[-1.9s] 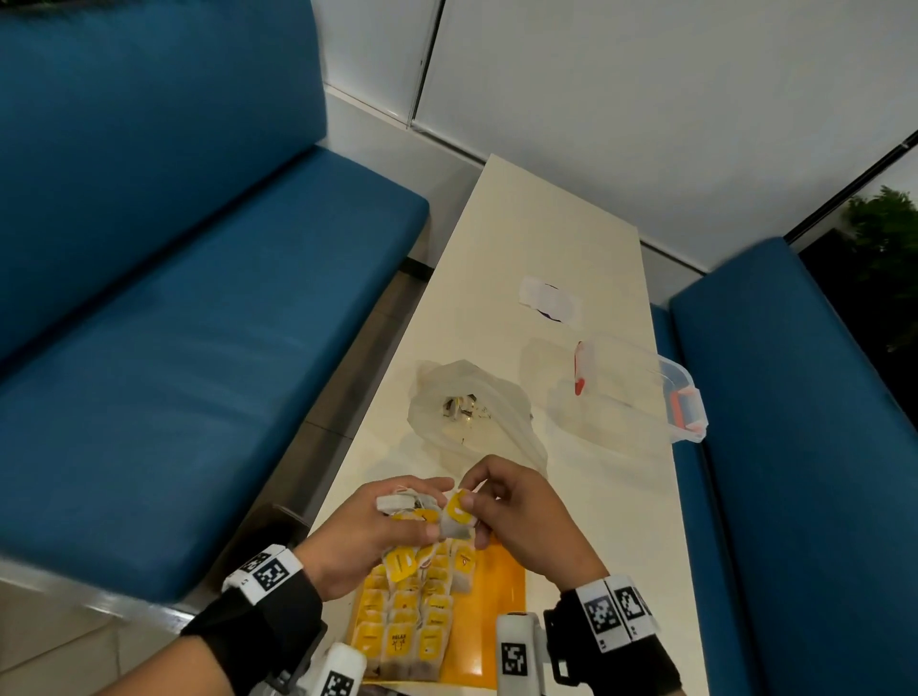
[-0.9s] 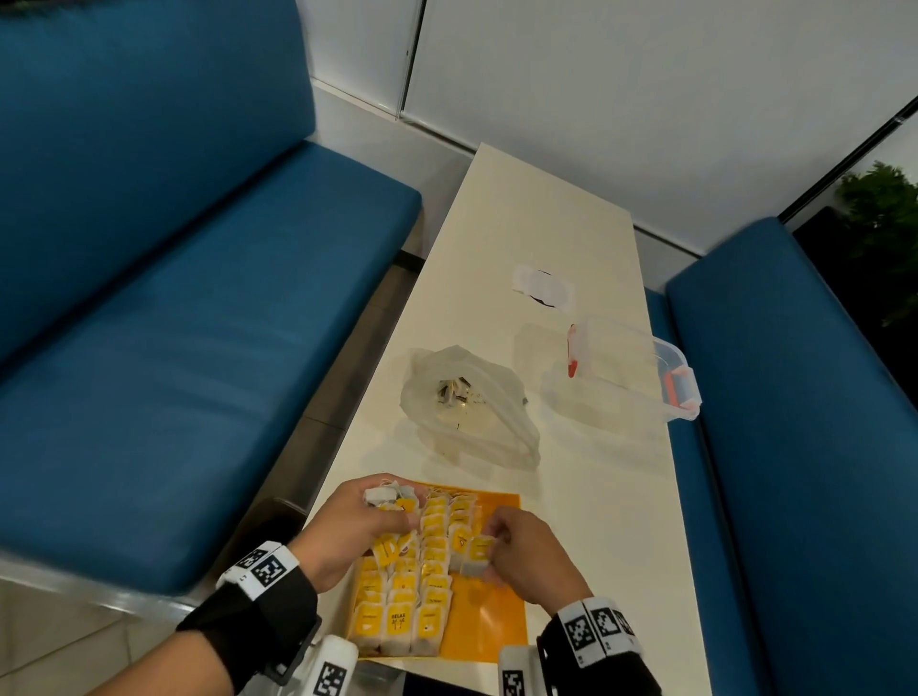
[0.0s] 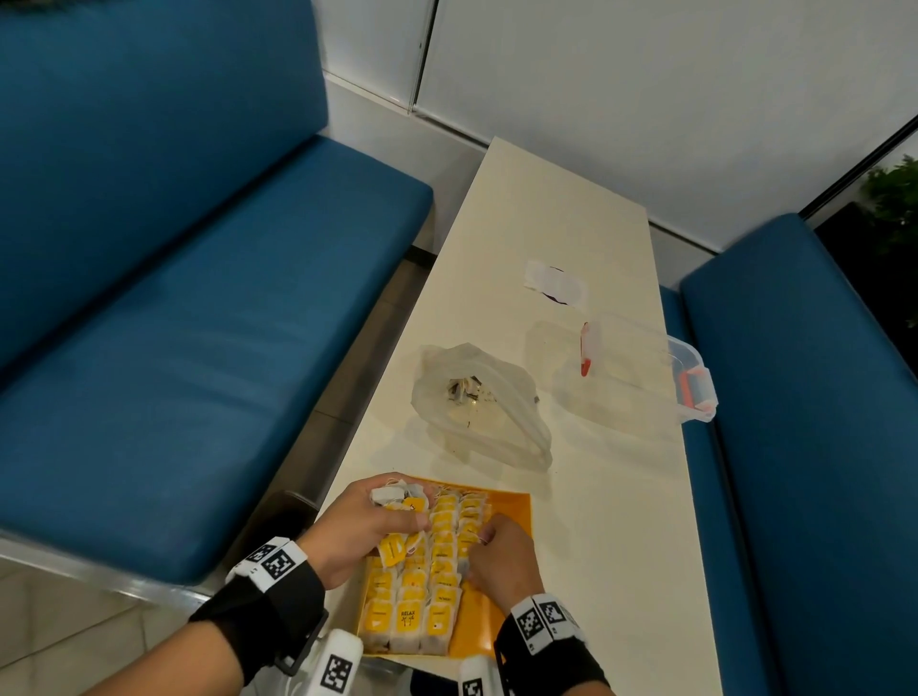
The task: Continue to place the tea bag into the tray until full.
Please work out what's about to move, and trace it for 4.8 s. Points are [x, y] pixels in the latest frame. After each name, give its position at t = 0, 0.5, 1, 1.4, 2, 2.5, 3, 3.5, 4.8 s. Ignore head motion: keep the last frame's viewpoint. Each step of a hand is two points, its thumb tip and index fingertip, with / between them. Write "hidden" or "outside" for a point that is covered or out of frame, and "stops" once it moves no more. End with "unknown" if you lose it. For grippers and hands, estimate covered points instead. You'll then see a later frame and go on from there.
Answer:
bunch of yellow-tagged tea bags: [400, 518] [406, 504] [411, 501] [412, 498] [390, 491] [392, 492] [393, 495] [395, 499] [409, 508]
yellow-tagged tea bag: hidden hidden [435, 513] [447, 488] [483, 470] [478, 569] [470, 574] [465, 574] hidden
left hand: [428, 523]/[431, 499] [424, 473]/[431, 466] [432, 467]/[440, 467] [439, 507]/[446, 491] [417, 497]/[420, 474] [422, 498]/[423, 485] [422, 502]/[420, 485] [422, 505]/[422, 486] [440, 483]/[450, 488]
right hand: [485, 549]/[480, 542] [440, 507]/[456, 517] [454, 495]/[457, 493] [455, 488]/[456, 479] [502, 465]/[505, 466] [499, 557]/[483, 550] [486, 555]/[476, 546] [474, 568]/[475, 545] [435, 536]/[431, 525]

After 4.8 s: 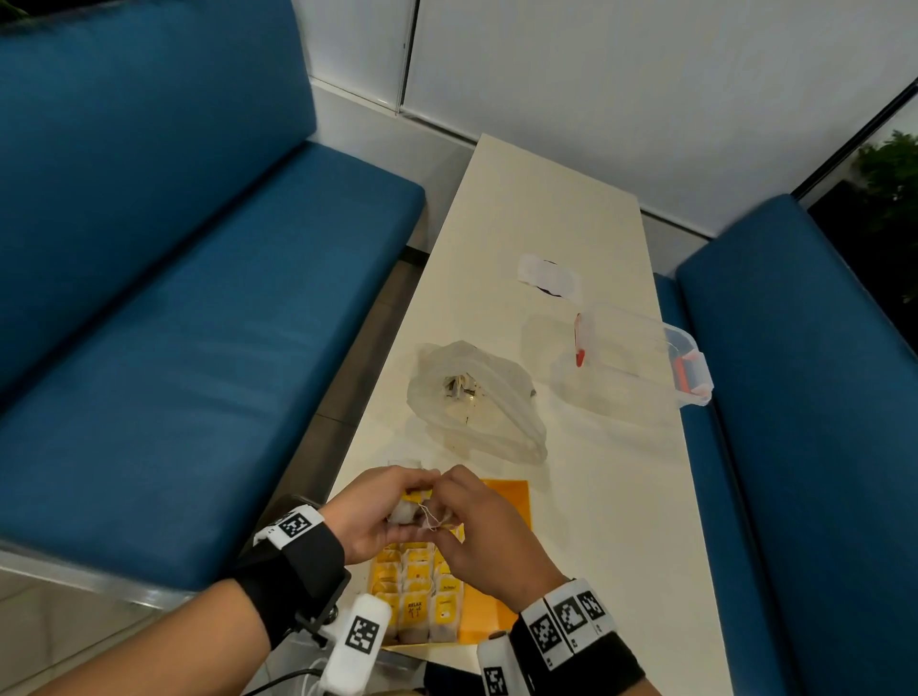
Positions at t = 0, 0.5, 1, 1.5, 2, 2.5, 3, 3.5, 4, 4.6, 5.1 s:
yellow-tagged tea bag: hidden [471, 513] [487, 532] [475, 585] [469, 581] [479, 588] [479, 588] [479, 588] hidden hidden hidden
yellow-tagged tea bag: hidden hidden hidden hidden hidden hidden hidden [484, 529] [481, 603] [472, 601] [471, 594]
left hand: [438, 477]/[449, 482] [432, 487]/[438, 483] [427, 490]/[430, 486] [426, 492]/[427, 486] [429, 494]/[430, 489] [426, 469]/[449, 491] [428, 464]/[461, 495] [418, 463]/[446, 494] stops
right hand: [435, 529]/[431, 519] [476, 517]/[484, 510] [499, 533]/[501, 526] [492, 563]/[482, 560] [488, 565]/[482, 551] [451, 511]/[449, 497] [431, 526]/[439, 521] [488, 520]/[496, 521] [488, 582]/[487, 578] [483, 582]/[480, 572] [479, 563]/[488, 538]

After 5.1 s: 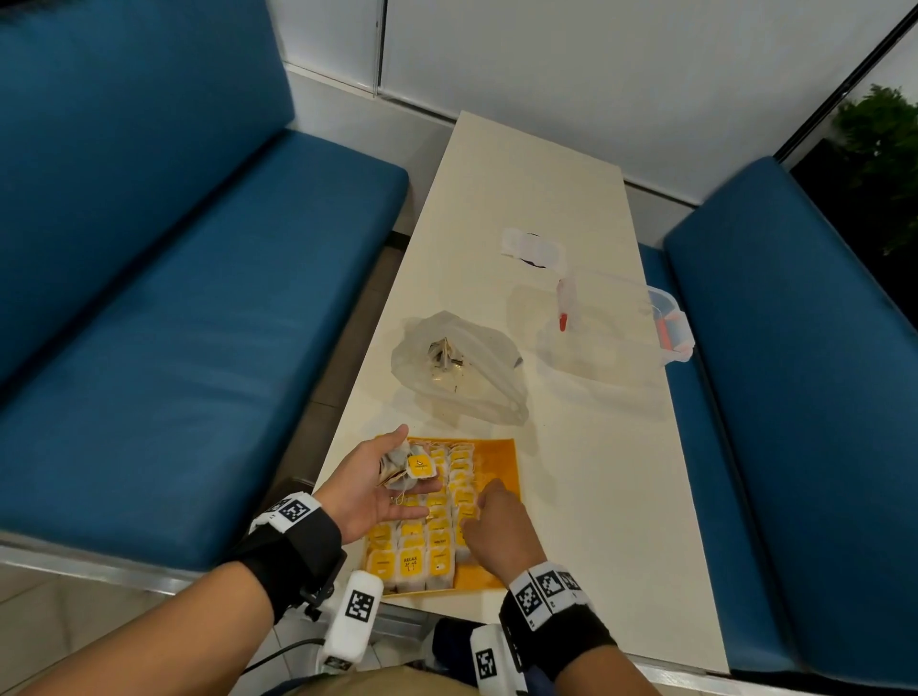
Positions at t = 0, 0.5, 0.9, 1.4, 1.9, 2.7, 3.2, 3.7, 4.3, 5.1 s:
bunch of yellow-tagged tea bags: [407, 468] [409, 466] [407, 463] [404, 465] [405, 465] [404, 467] [411, 468] [390, 453] [400, 454] [413, 456]
yellow-tagged tea bag: hidden [431, 456] [467, 451] [474, 491] [469, 558] [460, 543] stops
yellow-tagged tea bag: hidden hidden hidden hidden hidden hidden hidden [448, 473] [441, 469] [473, 481]
left hand: [409, 428]/[431, 455] [419, 428]/[445, 453] [415, 422]/[445, 449] [410, 424]/[438, 450] [411, 425]/[439, 451] [411, 426]/[437, 454] [417, 426]/[446, 456] [405, 415]/[426, 438] [471, 480]/[470, 460] [446, 453]/[449, 455]
right hand: [470, 518]/[479, 496] [448, 467]/[435, 453] [472, 452]/[473, 428] [490, 489]/[480, 484] [482, 543]/[465, 535] [477, 534]/[471, 523] [433, 472]/[424, 453] [459, 462]/[468, 469] [468, 455]/[473, 463] [483, 479]/[488, 477]

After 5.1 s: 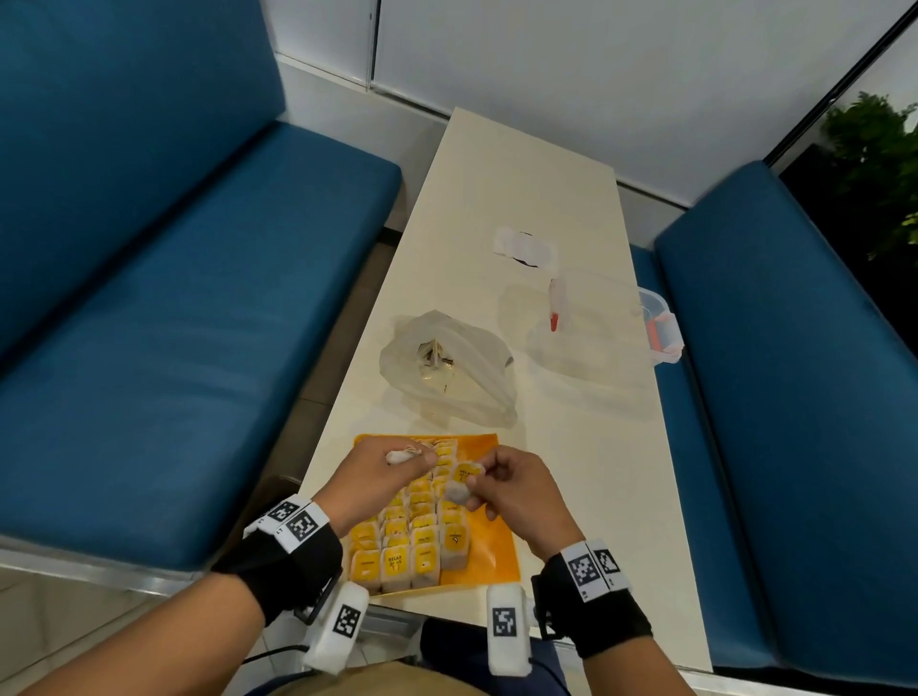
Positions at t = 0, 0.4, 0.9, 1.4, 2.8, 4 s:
bunch of yellow-tagged tea bags: [402, 456] [388, 442] [398, 442] [398, 450] [392, 430] hidden
yellow-tagged tea bag: [462, 482] [447, 564] [441, 564] [405, 573] stops
yellow-tagged tea bag: hidden hidden hidden hidden [435, 454] [465, 487]
left hand: [435, 453]/[438, 456] [412, 434]/[416, 430] [420, 438]/[413, 429] [412, 418]/[420, 450] [427, 455]/[423, 435] [363, 449]/[365, 442]
right hand: [472, 480]/[476, 478] [470, 552]/[461, 544] [471, 549]/[464, 535] [455, 524]/[463, 503] [445, 455]/[448, 451] [489, 477]/[481, 480]

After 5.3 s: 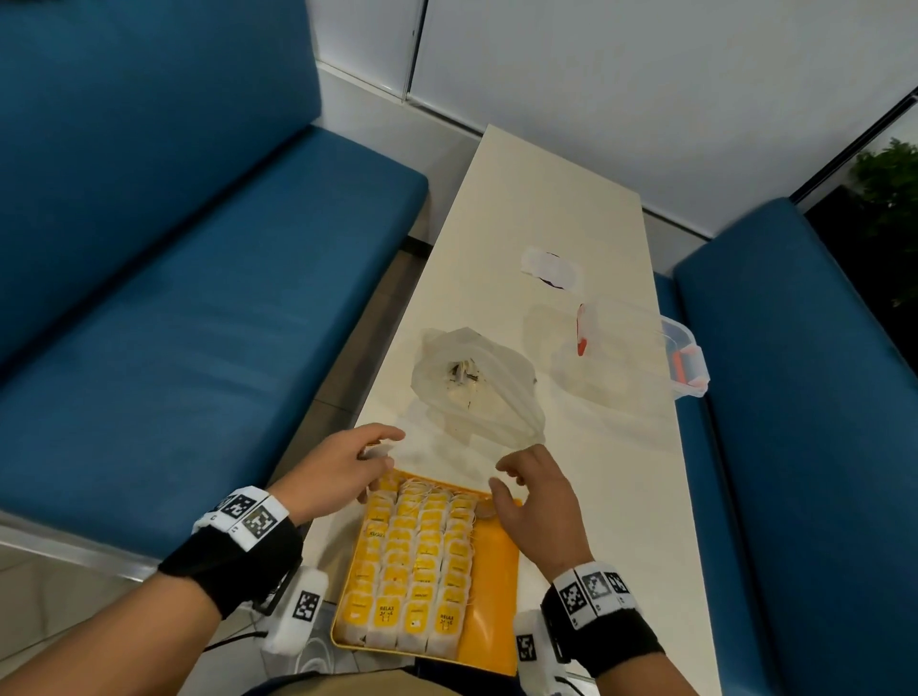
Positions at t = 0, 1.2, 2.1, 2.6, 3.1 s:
yellow-tagged tea bag: [373, 452] [461, 475] [485, 539] [487, 515] [492, 516]
left hand: [388, 459]/[407, 436] [456, 482]/[486, 460] [384, 461]/[393, 464] [387, 464]/[395, 465] [400, 447]/[395, 435]
right hand: [493, 483]/[498, 473] [480, 460]/[483, 468] [493, 535]/[490, 534] [484, 507]/[496, 501] [504, 496]/[540, 485]

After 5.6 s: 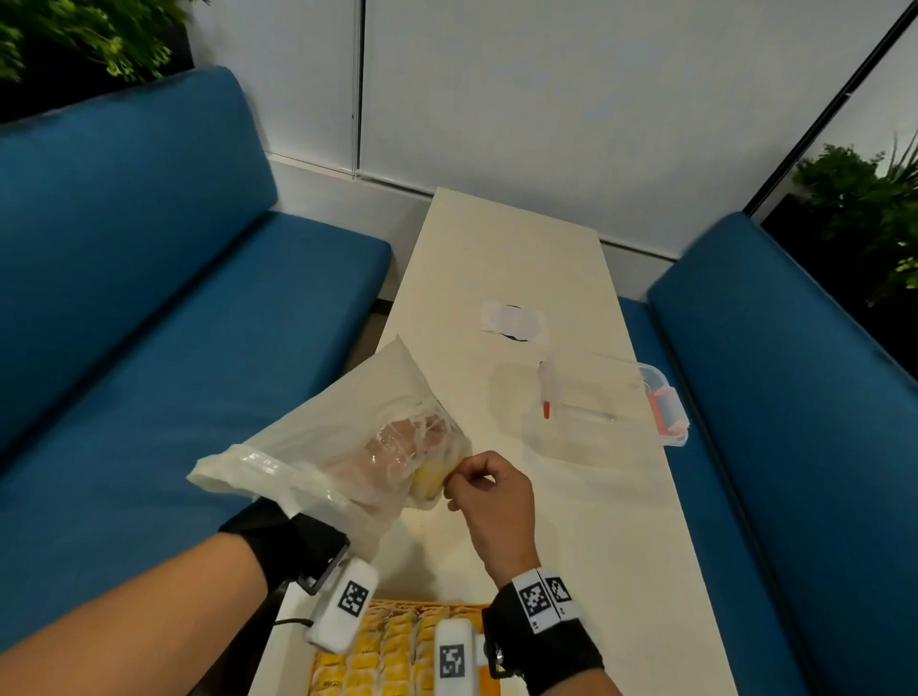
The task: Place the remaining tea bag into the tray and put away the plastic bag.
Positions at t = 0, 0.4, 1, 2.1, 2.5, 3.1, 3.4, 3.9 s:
small bunch of leftover tea bags: hidden hidden [448, 452] [397, 562] [401, 568] [392, 579] [380, 595] [381, 599]
yellow-tagged tea bag: hidden hidden hidden hidden hidden [422, 580] [459, 630] [459, 655]
translucent plastic bag: [349, 445] [354, 444] [389, 450] [433, 444] stops
right hand: [454, 485]/[455, 482] [467, 482]/[455, 480] [463, 479]/[484, 428] [482, 518]/[482, 497] [393, 573]/[411, 573] [440, 565]/[441, 565] [477, 607]/[470, 613] [469, 632]/[462, 639]

